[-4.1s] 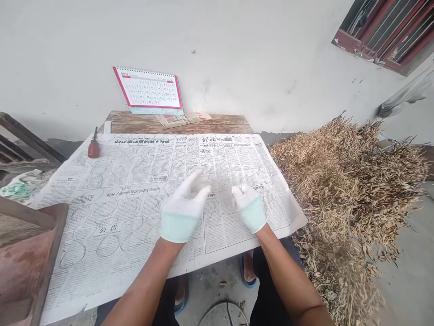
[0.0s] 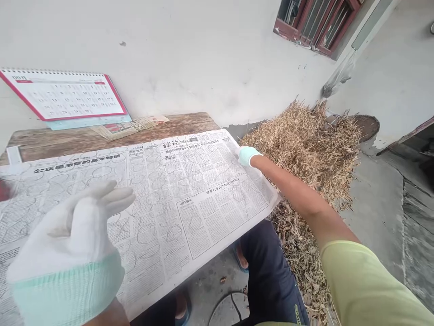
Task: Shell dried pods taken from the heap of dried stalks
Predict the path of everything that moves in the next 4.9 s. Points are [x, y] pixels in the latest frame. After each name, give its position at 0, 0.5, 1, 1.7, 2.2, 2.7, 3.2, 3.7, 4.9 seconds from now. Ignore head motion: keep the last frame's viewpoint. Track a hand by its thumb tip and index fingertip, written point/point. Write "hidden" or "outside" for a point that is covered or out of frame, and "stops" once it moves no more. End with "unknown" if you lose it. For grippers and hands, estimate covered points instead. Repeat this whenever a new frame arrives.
small dried bean pod: hidden hidden hidden [205, 177] [191, 194] [209, 183] [204, 186] [205, 187] [205, 190]

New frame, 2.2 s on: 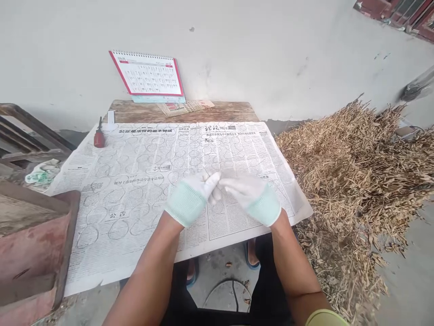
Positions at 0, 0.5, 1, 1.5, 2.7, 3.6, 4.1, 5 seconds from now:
small dried bean pod: [220, 180] [239, 174] [233, 176] [234, 177] [234, 180] [230, 178] [236, 178] [208, 189]
left hand: [221, 173]/[218, 195] [222, 167]/[223, 183] [227, 174]/[226, 170] [227, 175]/[225, 168] [228, 183]/[227, 191] [225, 177]/[228, 183] [231, 180]/[230, 190] [220, 194]/[218, 200]
right hand: [227, 186]/[215, 187] [244, 170]/[236, 166] [242, 174]/[234, 172] [241, 175]/[232, 174] [235, 174]/[232, 183] [234, 176]/[228, 180] [240, 172]/[234, 178] [237, 175]/[232, 190]

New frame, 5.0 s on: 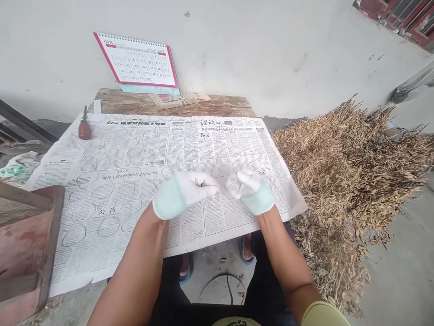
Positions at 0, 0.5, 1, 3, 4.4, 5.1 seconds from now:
small dried bean pod: [205, 185] [205, 167] [222, 172] [227, 174] [225, 171] [230, 172]
left hand: [217, 190]/[215, 196] [206, 156]/[219, 169] [220, 164]/[219, 181] [221, 173]/[220, 179] [217, 166]/[219, 169] [224, 170]/[227, 176]
right hand: [235, 171]/[229, 186] [249, 164]/[243, 167] [240, 168]/[232, 177] [236, 170]/[230, 167] [233, 169]/[226, 165] [237, 170]/[231, 161]

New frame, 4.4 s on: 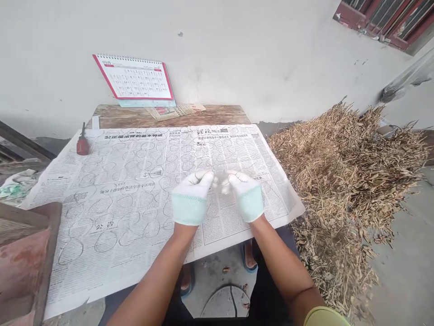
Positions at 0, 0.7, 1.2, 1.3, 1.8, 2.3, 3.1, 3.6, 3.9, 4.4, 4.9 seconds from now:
left hand: [213, 173]/[215, 176] [220, 177]/[223, 183] [218, 176]/[220, 181] [215, 173]/[217, 178] [225, 183]/[226, 188] [219, 177]/[222, 185] [220, 178]/[221, 186] [223, 180]/[223, 185] [225, 181]/[224, 188] [224, 185]/[224, 185] [221, 178]/[220, 181]
right hand: [229, 175]/[222, 172] [234, 176]/[228, 168] [229, 176]/[226, 168] [229, 174]/[227, 166] [233, 179]/[223, 172] [228, 176]/[224, 170] [226, 178]/[224, 170] [226, 180]/[218, 183] [226, 181]/[219, 183] [224, 181]/[220, 178] [226, 181]/[219, 182]

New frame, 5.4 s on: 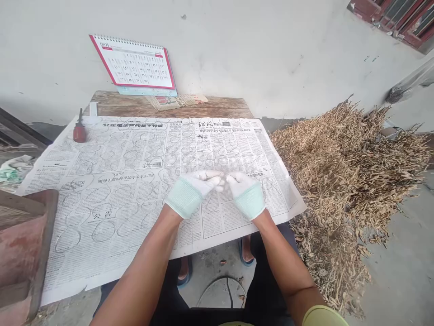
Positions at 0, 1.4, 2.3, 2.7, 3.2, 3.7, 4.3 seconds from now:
small dried bean pod: [224, 178] [223, 177] [232, 176] [243, 171] [226, 175] [219, 175] [215, 176]
left hand: [224, 180]/[223, 177] [220, 173]/[222, 180] [208, 160]/[217, 163] [212, 161]/[216, 164] [217, 174]/[218, 163] [214, 174]/[220, 175] [211, 174]/[218, 180]
right hand: [228, 176]/[223, 183] [226, 179]/[222, 191] [236, 174]/[227, 179] [246, 169]/[241, 173] [233, 175]/[227, 175] [228, 183]/[218, 172] [225, 185]/[213, 176]

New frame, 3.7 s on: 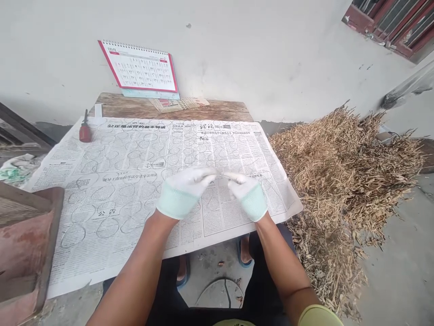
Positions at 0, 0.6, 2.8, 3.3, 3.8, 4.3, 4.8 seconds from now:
left hand: [215, 174]/[221, 176] [213, 174]/[219, 180] [177, 162]/[181, 155] unknown

